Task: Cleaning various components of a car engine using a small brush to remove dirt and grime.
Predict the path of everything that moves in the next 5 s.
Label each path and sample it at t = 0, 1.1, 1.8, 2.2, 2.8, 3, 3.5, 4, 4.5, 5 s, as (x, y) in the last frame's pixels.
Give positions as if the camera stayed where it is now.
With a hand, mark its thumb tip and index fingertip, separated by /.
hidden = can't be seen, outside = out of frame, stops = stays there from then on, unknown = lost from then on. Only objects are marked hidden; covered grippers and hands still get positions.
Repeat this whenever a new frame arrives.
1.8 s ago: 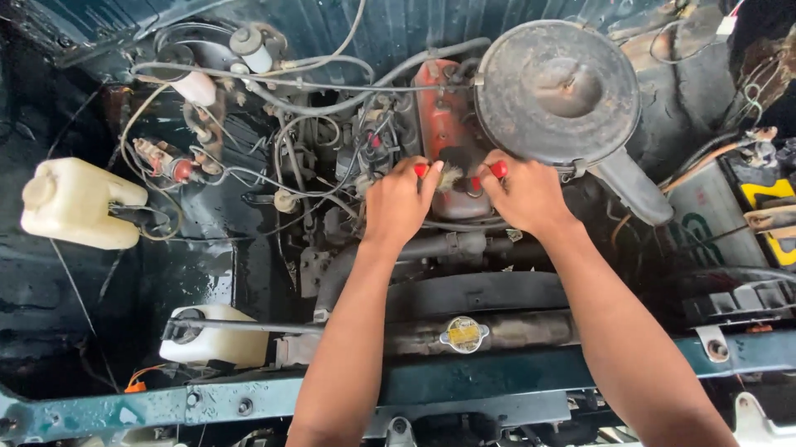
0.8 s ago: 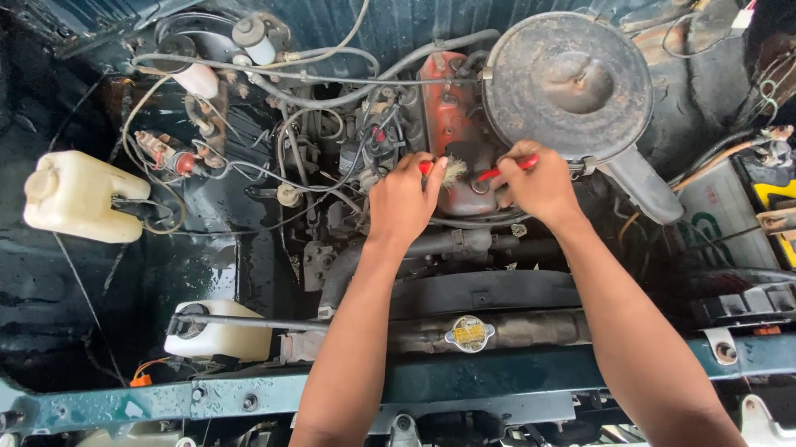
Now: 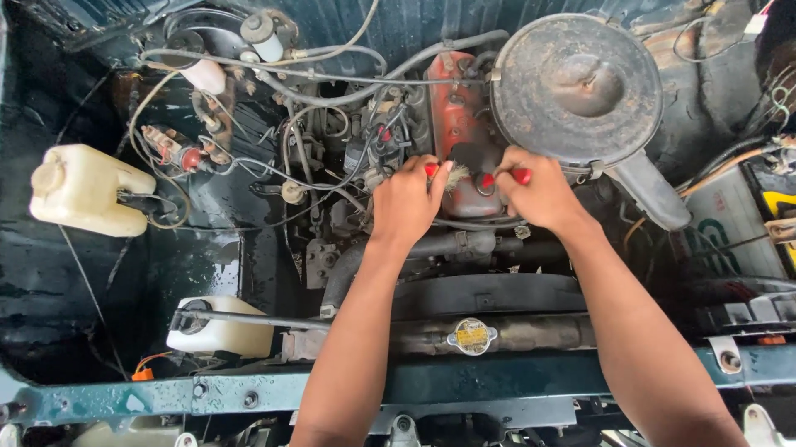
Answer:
red-handled paintbrush with pale bristles: (444, 171) (435, 156) (415, 147) (415, 156) (399, 141) (387, 137) (385, 137) (375, 133) stops
red plastic scrub brush with dark bristles: (505, 178) (514, 163) (492, 176) (471, 197) hidden hidden hidden hidden hidden hidden
left hand: (451, 169)/(436, 171) (439, 160)/(430, 151) (418, 151)/(408, 140) (421, 159)/(408, 153) (404, 143)/(392, 138) (391, 138)/(377, 136) (388, 137)/(374, 134) (379, 133)/(367, 131) stops
right hand: (504, 180)/(496, 182) (501, 160)/(500, 160) (476, 176)/(480, 182) (459, 199)/(463, 201) (429, 195)/(436, 183) (415, 164)/(425, 156) (408, 145)/(416, 141) (413, 151)/(418, 159) (421, 145)/(422, 150) (429, 148)/(422, 156)

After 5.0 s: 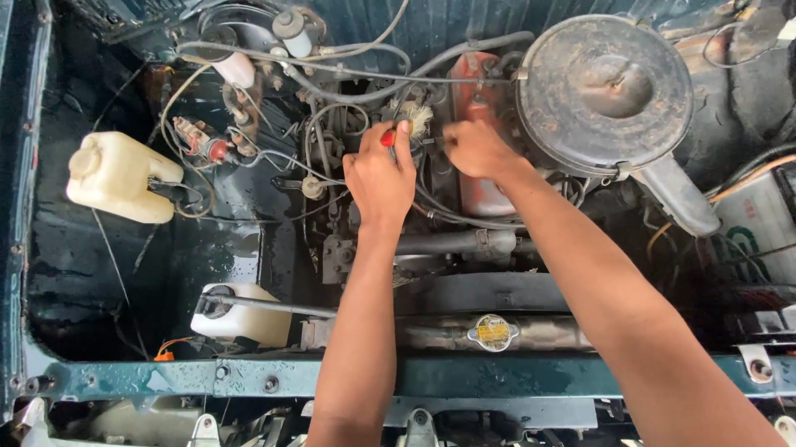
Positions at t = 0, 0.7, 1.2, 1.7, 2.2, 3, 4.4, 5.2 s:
red-handled paintbrush with pale bristles: (403, 129) (403, 130) (400, 127) (398, 128) (399, 129) (404, 130) (456, 149) (448, 152)
red plastic scrub brush with dark bristles: hidden hidden (446, 184) hidden hidden hidden (537, 159) (501, 197)
left hand: (403, 128)/(391, 126) (405, 129)/(392, 128) (398, 126)/(385, 125) (399, 126)/(385, 124) (402, 127)/(387, 125) (403, 127)/(393, 127) (457, 147)/(451, 148) (450, 147)/(443, 153)
right hand: (453, 147)/(445, 154) (444, 152)/(442, 158) (430, 163)/(434, 175) (429, 179)/(438, 185) (438, 181)/(444, 184) (435, 179)/(441, 184) (535, 160)/(535, 149) (493, 201)/(510, 196)

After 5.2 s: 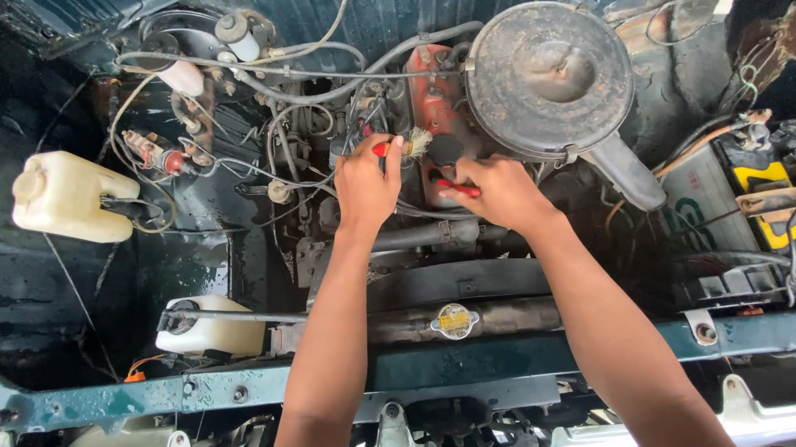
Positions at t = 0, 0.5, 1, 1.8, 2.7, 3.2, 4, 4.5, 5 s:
red-handled paintbrush with pale bristles: (400, 147) (402, 146) (403, 146) (404, 146) (404, 149) (416, 148) (446, 145) (411, 137) (412, 170)
red plastic scrub brush with dark bristles: (456, 187) (443, 192) (430, 214) (446, 204) (436, 209) (498, 137) (565, 121) (459, 183) (468, 177)
left hand: (401, 142)/(397, 148) (405, 143)/(398, 145) (406, 144)/(397, 144) (406, 143)/(398, 145) (408, 147)/(398, 148) (418, 151)/(413, 146) (446, 157)/(449, 137) (409, 143)/(408, 136) (419, 161)/(405, 178)
right hand: (449, 191)/(465, 185) (432, 205)/(438, 199) (419, 237)/(424, 223) (439, 208)/(451, 216) (430, 216)/(437, 224) (477, 148)/(482, 146) (568, 109)/(543, 119) (455, 187)/(440, 196) (462, 178)/(477, 192)

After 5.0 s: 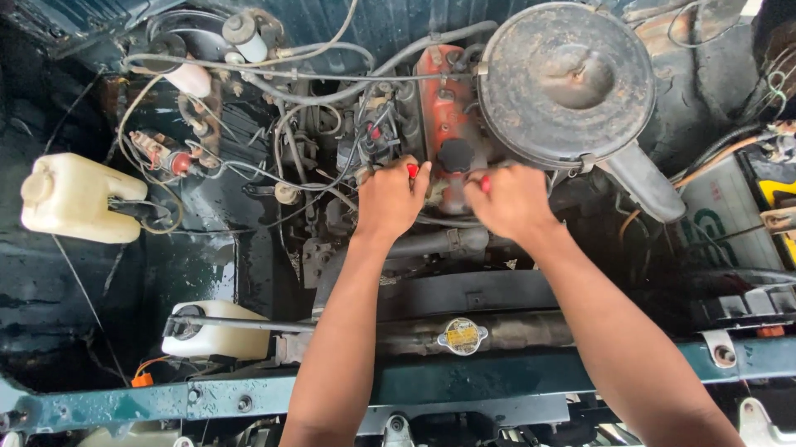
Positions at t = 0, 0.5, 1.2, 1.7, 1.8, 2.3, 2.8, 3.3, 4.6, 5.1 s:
red-handled paintbrush with pale bristles: (420, 176) (427, 171) (431, 176) (431, 176) (431, 177) (434, 177) (429, 175) (429, 176) (446, 194) (437, 193)
red plastic scrub brush with dark bristles: (479, 185) (503, 169) (479, 186) (483, 185) (478, 189) (524, 163) (475, 186) (491, 190) (521, 163) (520, 165)
left hand: (428, 168)/(414, 185) (430, 161)/(422, 171) (435, 170)/(426, 178) (444, 173)/(431, 178) (444, 173)/(431, 178) (439, 172)/(427, 181) (438, 170)/(426, 182) (435, 172)/(425, 179) (453, 198)/(449, 195) (442, 184)/(423, 206)
right hand: (472, 186)/(487, 201) (490, 169)/(484, 186) (468, 191)/(464, 214) (468, 190)/(477, 213) (464, 193)/(460, 218) (508, 168)/(531, 194) (457, 171)/(462, 209) (464, 183)/(494, 219) (499, 152)/(526, 183) (498, 155)/(524, 185)

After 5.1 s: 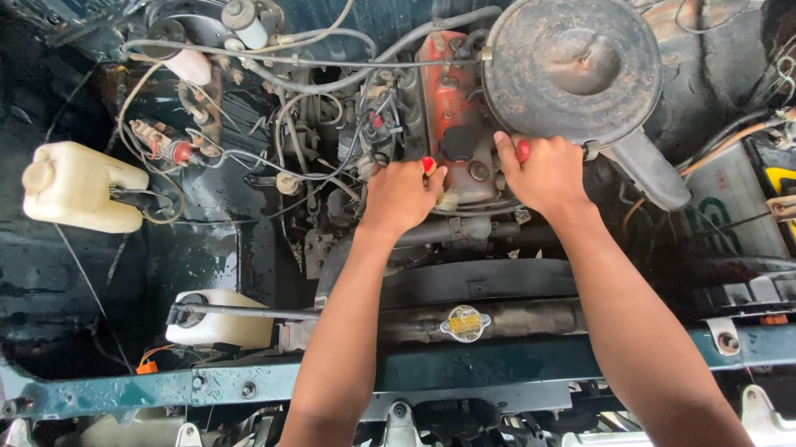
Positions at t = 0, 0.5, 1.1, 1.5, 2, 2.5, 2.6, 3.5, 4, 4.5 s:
red-handled paintbrush with pale bristles: (438, 181) (446, 178) (448, 180) (448, 181) (449, 179) (443, 179) (440, 176) (436, 171) (431, 151) (437, 155)
red plastic scrub brush with dark bristles: (522, 153) (511, 162) (509, 165) (511, 155) (521, 146) (500, 168) (507, 157) (497, 165) (493, 160) (489, 172)
left hand: (444, 172)/(424, 195) (457, 173)/(435, 199) (459, 172)/(441, 195) (459, 174)/(442, 195) (461, 179)/(442, 196) (456, 174)/(435, 194) (455, 170)/(434, 190) (442, 161)/(425, 181) (434, 145)/(425, 153) (445, 150)/(437, 150)
right hand: (500, 143)/(526, 173) (492, 139)/(491, 182) (485, 142)/(489, 186) (489, 149)/(516, 179) (508, 137)/(532, 172) (478, 153)/(494, 191) (493, 154)/(519, 185) (482, 140)/(478, 177) (475, 137)/(475, 175) (462, 155)/(489, 188)

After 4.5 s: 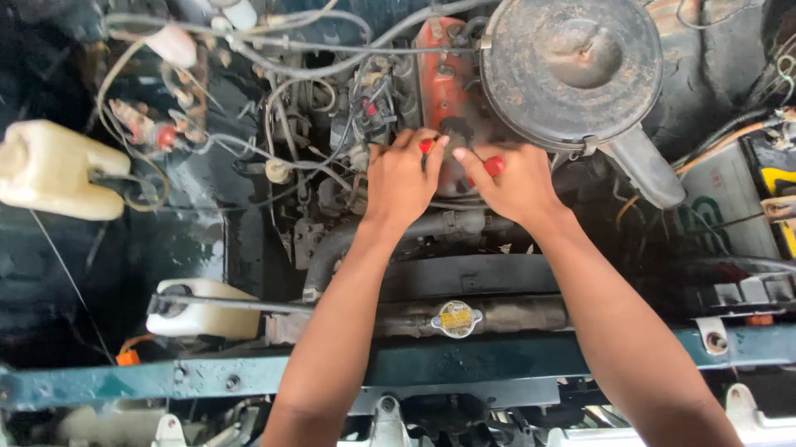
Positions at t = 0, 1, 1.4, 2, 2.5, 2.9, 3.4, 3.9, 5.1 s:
red-handled paintbrush with pale bristles: (435, 148) (448, 166) (446, 160) (441, 158) (437, 154) stops
red plastic scrub brush with dark bristles: (489, 168) (478, 155) (482, 151) (493, 145) (494, 150) (492, 146) (486, 153) (492, 145) (487, 152)
left hand: (444, 143)/(436, 143) (451, 161)/(448, 156) (454, 152)/(444, 153) (449, 150)/(432, 169) (449, 146)/(428, 168) stops
right hand: (462, 149)/(488, 184) (464, 157)/(483, 174) (463, 150)/(472, 162) (475, 144)/(483, 153) (479, 148)/(490, 162) (480, 143)/(489, 156) (474, 153)/(487, 165) (477, 142)/(485, 155) (477, 155)/(490, 178)

